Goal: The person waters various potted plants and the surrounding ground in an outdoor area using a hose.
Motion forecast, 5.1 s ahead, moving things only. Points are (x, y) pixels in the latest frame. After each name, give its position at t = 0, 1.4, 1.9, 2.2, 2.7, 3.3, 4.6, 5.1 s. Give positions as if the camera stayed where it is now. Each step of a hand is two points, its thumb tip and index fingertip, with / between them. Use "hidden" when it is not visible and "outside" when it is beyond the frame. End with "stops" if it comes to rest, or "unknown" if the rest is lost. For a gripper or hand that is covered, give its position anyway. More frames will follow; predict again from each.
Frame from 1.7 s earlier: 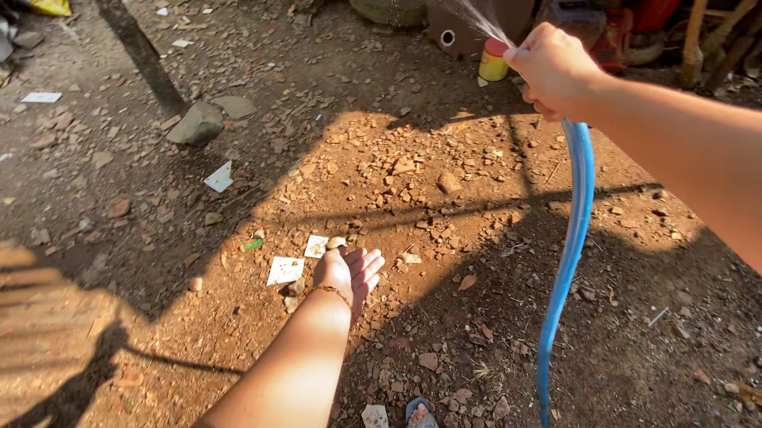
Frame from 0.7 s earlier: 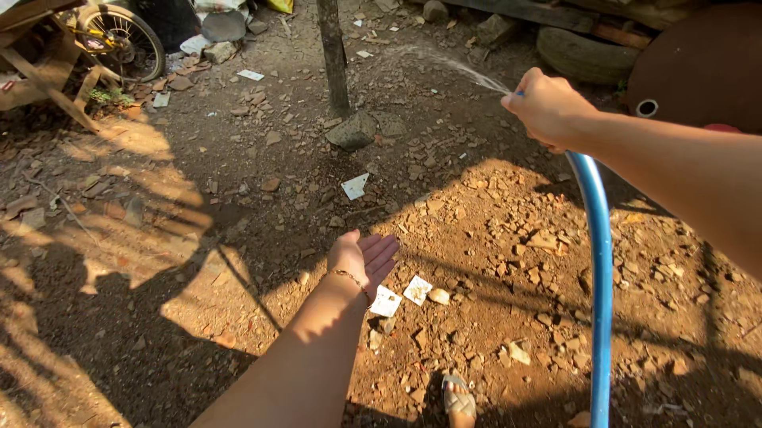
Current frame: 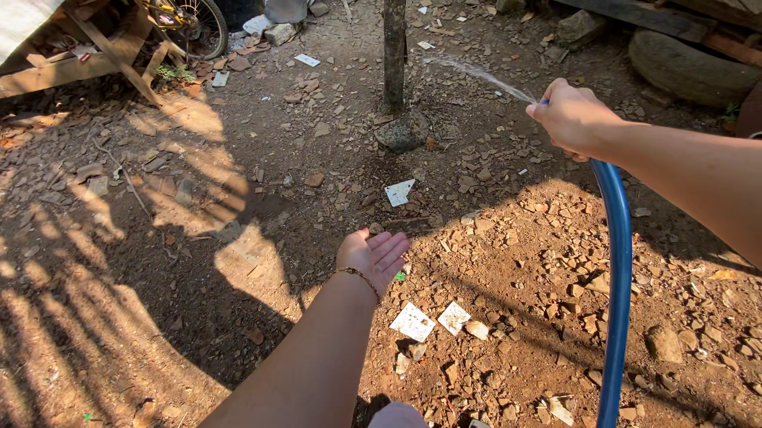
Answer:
blue garden hose: (620, 244) (463, 177) (471, 170) (480, 173) (470, 170) (469, 162) (507, 162) (505, 158)
left hand: (363, 231)/(390, 234) (474, 223)/(471, 225) (470, 213)/(468, 212) (480, 213)/(476, 212) (470, 209)/(469, 207) (498, 183)/(498, 205) (542, 183)/(543, 208) (537, 180)/(535, 203)
right hand: (531, 106)/(547, 114) (432, 76)/(440, 86) (461, 81)/(468, 89) (467, 95)/(473, 103) (461, 96)/(464, 109) (442, 98)/(451, 96) (467, 108)/(481, 102) (440, 105)/(447, 100)

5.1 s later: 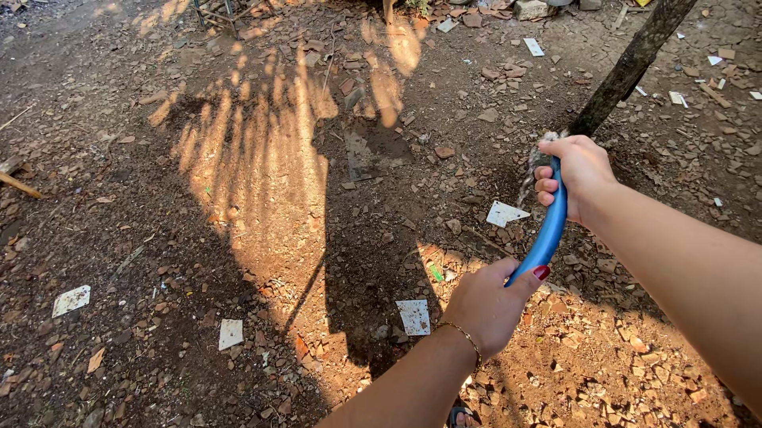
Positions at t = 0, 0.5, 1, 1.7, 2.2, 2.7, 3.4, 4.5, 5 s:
blue garden hose: (548, 238) (545, 233) (529, 202) (518, 202) (506, 183) (495, 177) (492, 178) (482, 170) (470, 168)
left hand: (537, 274)/(525, 296) (536, 271)/(528, 293) (518, 232)/(509, 255) (519, 231)/(511, 261) (500, 207)/(489, 240) (492, 195)/(484, 234) (490, 199)/(484, 236) (483, 196)/(478, 232) (471, 194)/(469, 224)
right hand: (544, 146)/(556, 147) (530, 152)/(547, 151) (539, 132)/(544, 138) (473, 115)/(481, 123) (500, 105)/(504, 111) (491, 95)/(496, 101) (479, 96)/(485, 104) (446, 86)/(460, 94) (435, 91)/(437, 94)

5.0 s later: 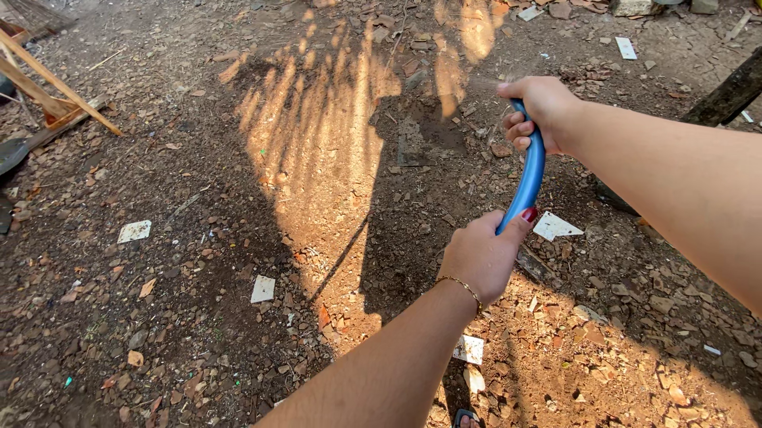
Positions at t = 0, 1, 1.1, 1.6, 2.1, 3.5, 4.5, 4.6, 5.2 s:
blue garden hose: (529, 184) (516, 186) (516, 188) (508, 190) (507, 193) outside outside outside outside
left hand: (525, 216)/(515, 246) (517, 215)/(503, 251) (517, 222)/(505, 254) (506, 226)/(498, 261) (505, 228)/(496, 261) outside unknown
right hand: (505, 90)/(506, 94) (490, 89)/(503, 94) (483, 90)/(495, 95) (479, 94)/(482, 100) (497, 90)/(501, 101) outside outside outside outside

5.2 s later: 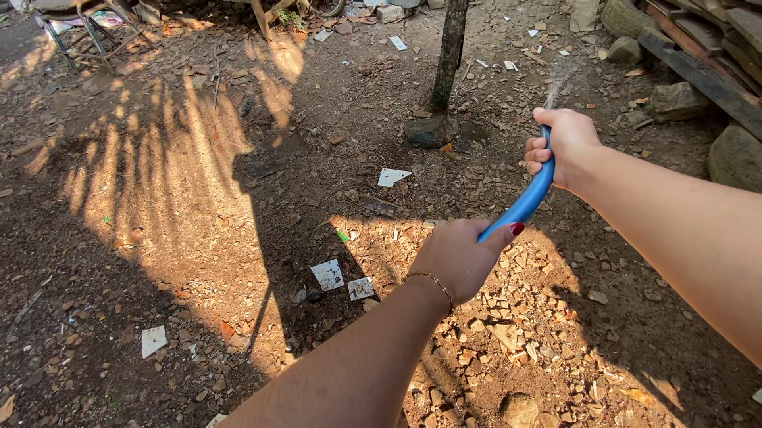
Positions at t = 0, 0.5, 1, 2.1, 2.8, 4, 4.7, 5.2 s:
blue garden hose: (529, 200) (528, 196) (502, 189) (289, 106) (201, 114) (246, 128) (346, 148) (391, 187)
left hand: (516, 228)/(494, 258) (515, 222)/(495, 256) (486, 211)/(471, 244) (270, 112)/(280, 142) (190, 107)/(200, 136) (236, 125)/(245, 156) (318, 154)/(318, 185) (363, 191)/(358, 223)
right hand: (539, 111)/(545, 121) (535, 106)/(541, 116) (506, 106)/(512, 114) (266, 50)/(275, 55) (168, 69)/(179, 75) (219, 91)/(227, 95) (356, 99)/(363, 106) (426, 136)/(429, 141)

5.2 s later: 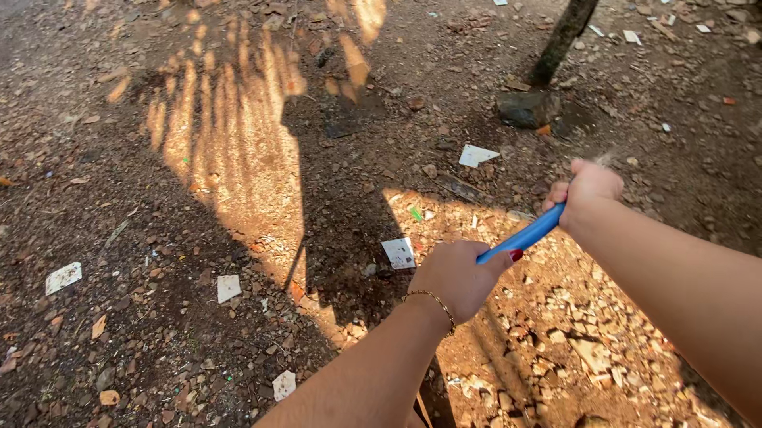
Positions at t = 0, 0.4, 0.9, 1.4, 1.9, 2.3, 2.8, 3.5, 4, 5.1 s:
blue garden hose: (530, 234) (634, 328) outside outside outside outside outside outside outside outside
left hand: (516, 255)/(493, 287) (641, 371)/(592, 391) outside outside outside outside outside outside outside outside
right hand: (579, 164)/(580, 170) (708, 268)/(698, 261) (697, 355)/(689, 353) (465, 337)/(477, 350) (531, 341)/(520, 339) (577, 351)/(596, 362) (580, 355)/(593, 360) (539, 361)/(540, 361) (418, 374)/(417, 356) (631, 388)/(621, 389)

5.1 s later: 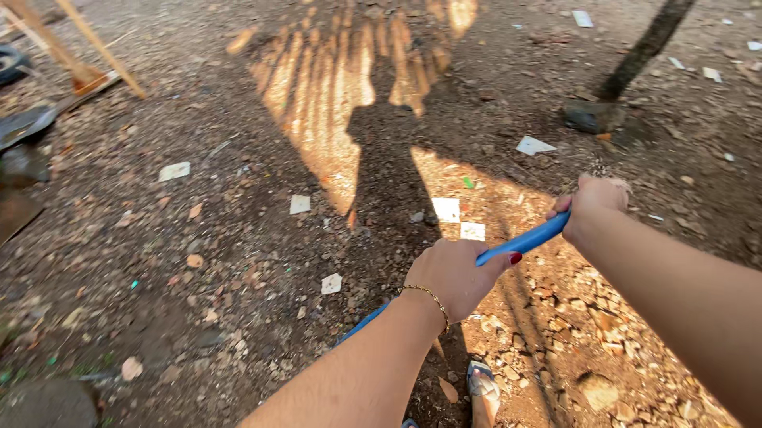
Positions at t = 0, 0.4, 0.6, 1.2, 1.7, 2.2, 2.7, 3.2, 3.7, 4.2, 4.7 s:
blue garden hose: (532, 239) (542, 244) (535, 233) (521, 208) (528, 222) (530, 225) (529, 221) (529, 206) (515, 203) (506, 201) (467, 185)
left hand: (511, 255)/(479, 291) (525, 259)/(495, 291) (523, 249)/(492, 279) (501, 229)/(474, 265) (512, 241)/(487, 269) (511, 249)/(484, 279) (515, 248)/(490, 275) (520, 230)/(492, 264) (505, 231)/(480, 266) (498, 225)/(473, 264) (461, 212)/(450, 248)
right hand: (591, 179)/(586, 184) (607, 187)/(595, 184) (589, 165)/(585, 174) (591, 161)/(551, 179) (593, 173)/(586, 175) (587, 167)/(583, 174) (581, 155)/(578, 163) (587, 133)/(582, 144) (545, 125)/(543, 133) (561, 124)/(551, 133) (480, 106)/(481, 112)

